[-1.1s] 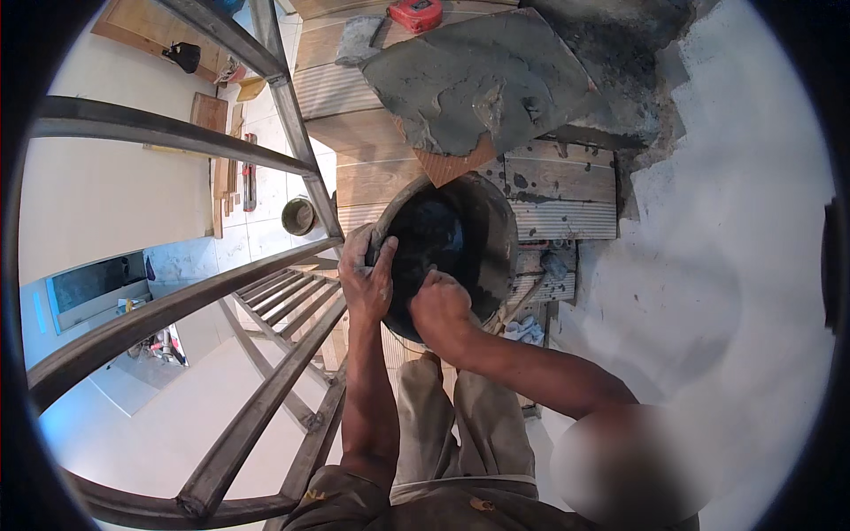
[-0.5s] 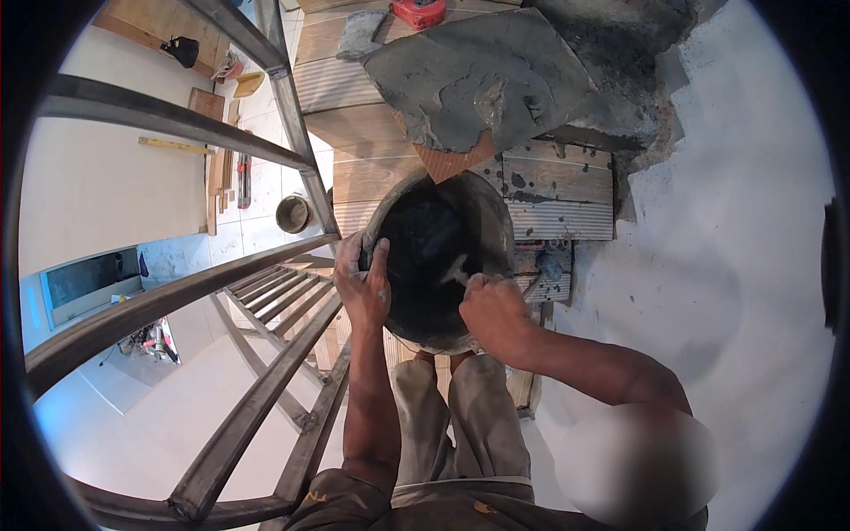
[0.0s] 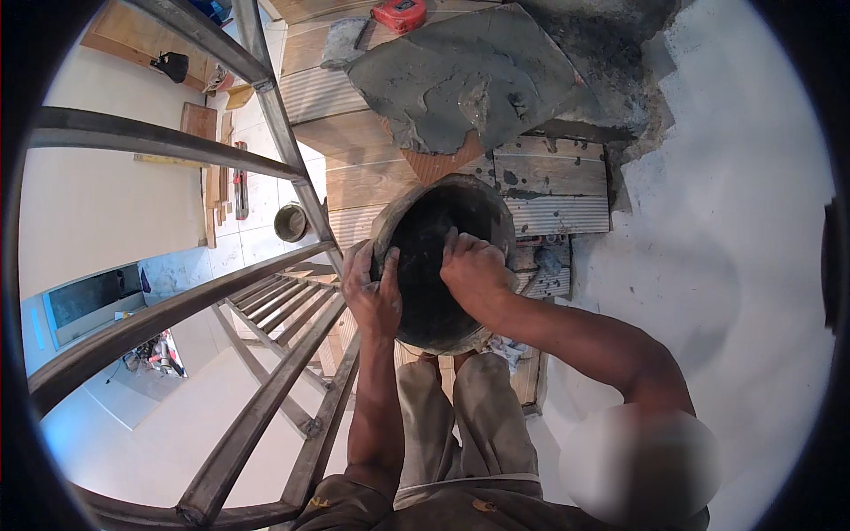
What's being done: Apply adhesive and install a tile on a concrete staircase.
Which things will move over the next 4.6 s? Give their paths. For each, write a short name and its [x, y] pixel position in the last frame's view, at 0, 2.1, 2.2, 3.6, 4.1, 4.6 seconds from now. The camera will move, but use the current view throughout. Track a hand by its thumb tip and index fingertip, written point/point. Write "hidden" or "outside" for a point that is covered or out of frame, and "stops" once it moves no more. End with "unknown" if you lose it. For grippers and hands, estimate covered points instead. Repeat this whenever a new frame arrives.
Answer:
black mortar bucket: [442, 263] [436, 265] [437, 264] [409, 249] stops
wooden-handled trowel: [452, 242] [448, 322] [447, 321] [463, 270] [481, 148] [475, 183]
left hand: [394, 253]/[383, 244] [383, 272]/[371, 269] [379, 268]/[368, 265] [367, 143]/[401, 149] [387, 139]/[403, 149] [395, 148]/[416, 150]
right hand: [462, 263]/[458, 233] [460, 351]/[454, 337] [461, 350]/[452, 337] [513, 330]/[478, 303] [500, 234]/[509, 192] [500, 223]/[500, 195]

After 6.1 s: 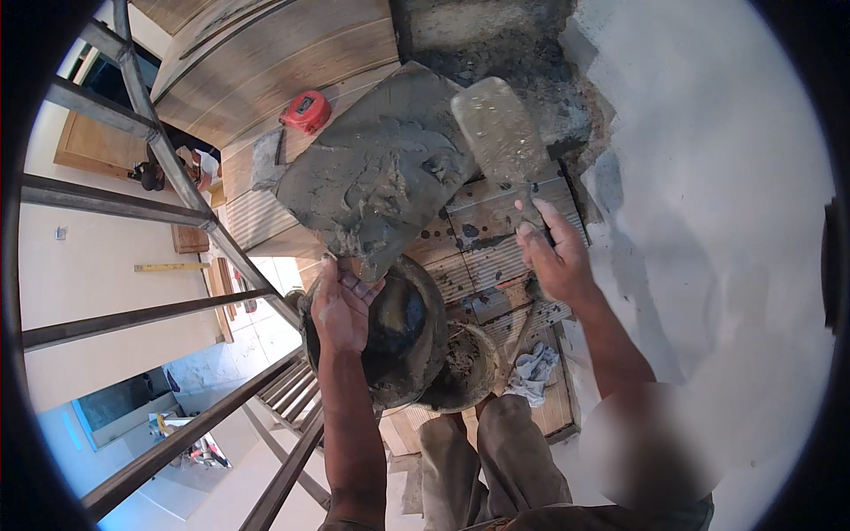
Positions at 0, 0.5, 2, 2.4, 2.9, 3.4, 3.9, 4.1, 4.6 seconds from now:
black mortar bucket: [381, 332] [381, 332] [381, 332] [381, 332] [382, 335] [423, 384] [506, 427] [502, 421] [500, 421]
wooden-handled trowel: [515, 170] [501, 166] [525, 262] [507, 269] [502, 310] [521, 345] [540, 360] stops
left hand: [328, 260]/[348, 251] [341, 264]/[361, 258] [321, 264]/[340, 252] [318, 267]/[347, 254] [321, 314]/[308, 309] [356, 400]/[354, 398] [454, 440]/[448, 427] [452, 432]/[447, 420] [451, 429]/[447, 416]
right hand: [527, 231]/[525, 207] [519, 178]/[539, 180] [532, 301]/[527, 297] [511, 304]/[509, 298] [498, 349]/[502, 343] [507, 384]/[515, 377] [535, 401]/[546, 387] [535, 395]/[546, 383] [531, 395]/[543, 385]

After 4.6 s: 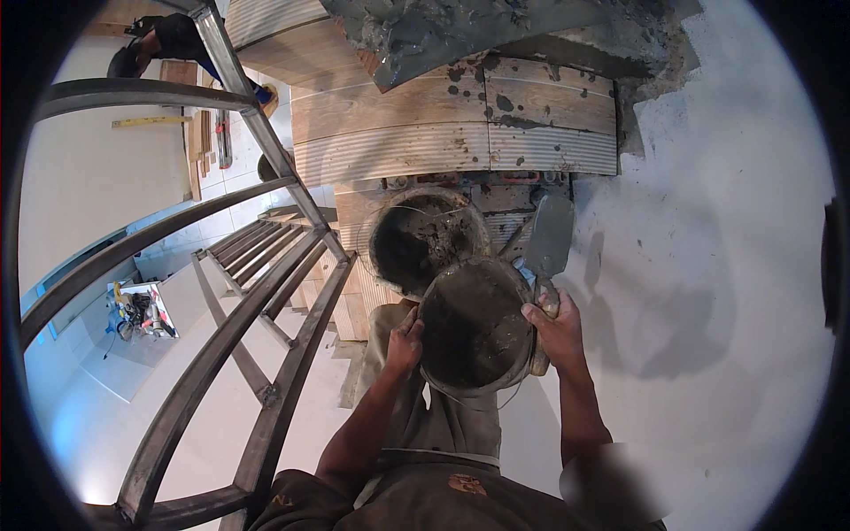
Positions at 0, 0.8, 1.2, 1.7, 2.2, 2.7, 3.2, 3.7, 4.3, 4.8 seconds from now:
black mortar bucket: [475, 327] [471, 326] [484, 324] [521, 339] [503, 303] [506, 271] [512, 271] stops
wooden-handled trowel: [545, 269] [530, 259] [557, 287] [574, 356] [504, 366] [510, 324] [507, 289] [480, 255] [450, 247] [441, 259]
left hand: [419, 322]/[417, 306] [416, 314]/[421, 304] [424, 312]/[420, 299] [476, 347]/[471, 328] [474, 308]/[468, 293] [487, 291]/[468, 268] [428, 298]/[428, 299] [380, 236]/[382, 233] stops
right hand: [526, 306]/[541, 299] [501, 303]/[520, 292] [533, 328]/[550, 322] [553, 372]/[563, 372] [489, 380]/[494, 384] [497, 353]/[503, 346] [495, 332]/[508, 314] [451, 285]/[459, 277] [440, 274]/[450, 257] [455, 285]/[456, 267]

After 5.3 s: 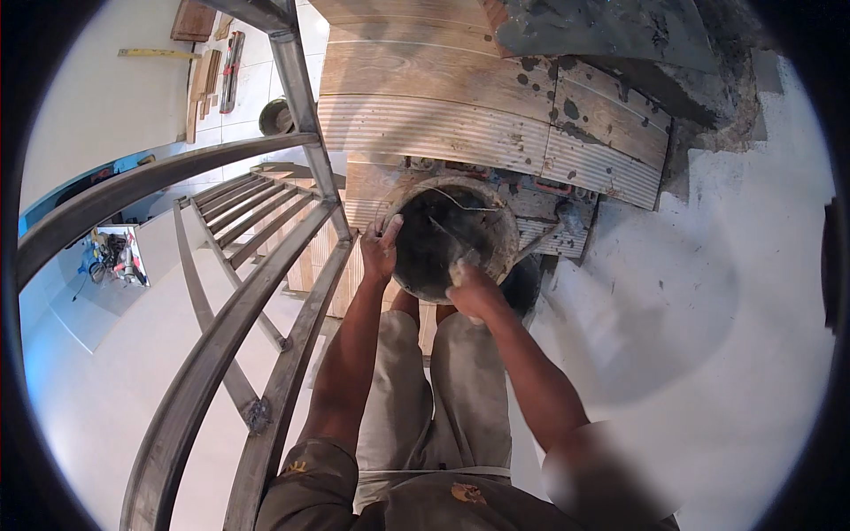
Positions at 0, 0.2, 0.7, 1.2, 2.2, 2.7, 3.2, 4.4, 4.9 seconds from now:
wooden-handled trowel: [462, 254] [467, 256] [485, 268] [479, 268] [469, 273] [473, 272] [455, 258] [461, 245] [444, 224]
right hand: [452, 291]/[456, 269] [463, 292]/[471, 273] [474, 287]/[479, 274] [469, 287]/[472, 276] [460, 288]/[461, 290] [449, 279]/[450, 283] [451, 263]/[450, 274] [456, 270]/[460, 261] [454, 251]/[461, 239]

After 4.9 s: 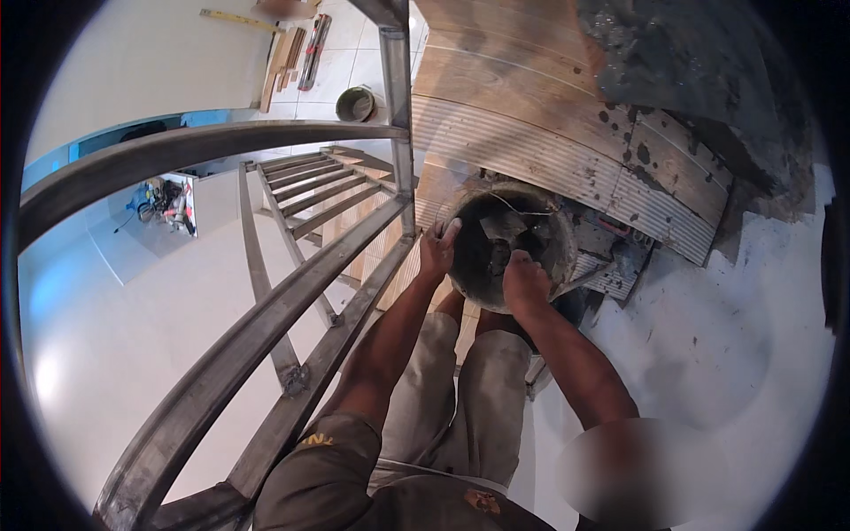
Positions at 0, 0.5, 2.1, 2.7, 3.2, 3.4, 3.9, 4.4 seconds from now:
wooden-handled trowel: [510, 242] [527, 286] [511, 298] [553, 274] [512, 295] [506, 297] [506, 284] [517, 295]
right hand: [515, 269]/[524, 259] [506, 309]/[506, 307] [506, 315]/[512, 299] [536, 301]/[547, 280] [491, 325]/[495, 313] [487, 321]/[493, 319] [491, 317]/[495, 301] [517, 312]/[523, 290]

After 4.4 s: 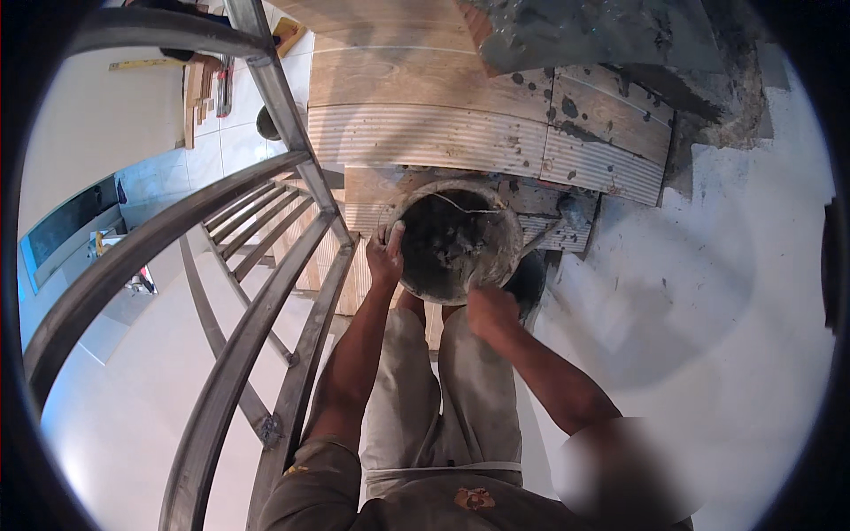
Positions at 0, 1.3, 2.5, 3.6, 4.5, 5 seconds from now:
wooden-handled trowel: [475, 276] [475, 247] [481, 273] [487, 285] [473, 282] [575, 261]
left hand: [406, 228]/[403, 224] [410, 224]/[410, 221] [403, 226]/[405, 219] [399, 229]/[399, 224] [397, 234]/[396, 237] [359, 203]/[379, 202]
right hand: [479, 293]/[481, 269] [452, 280]/[454, 267] [464, 291]/[469, 274] [475, 310]/[480, 291] [440, 299]/[451, 293] [561, 183]/[553, 183]

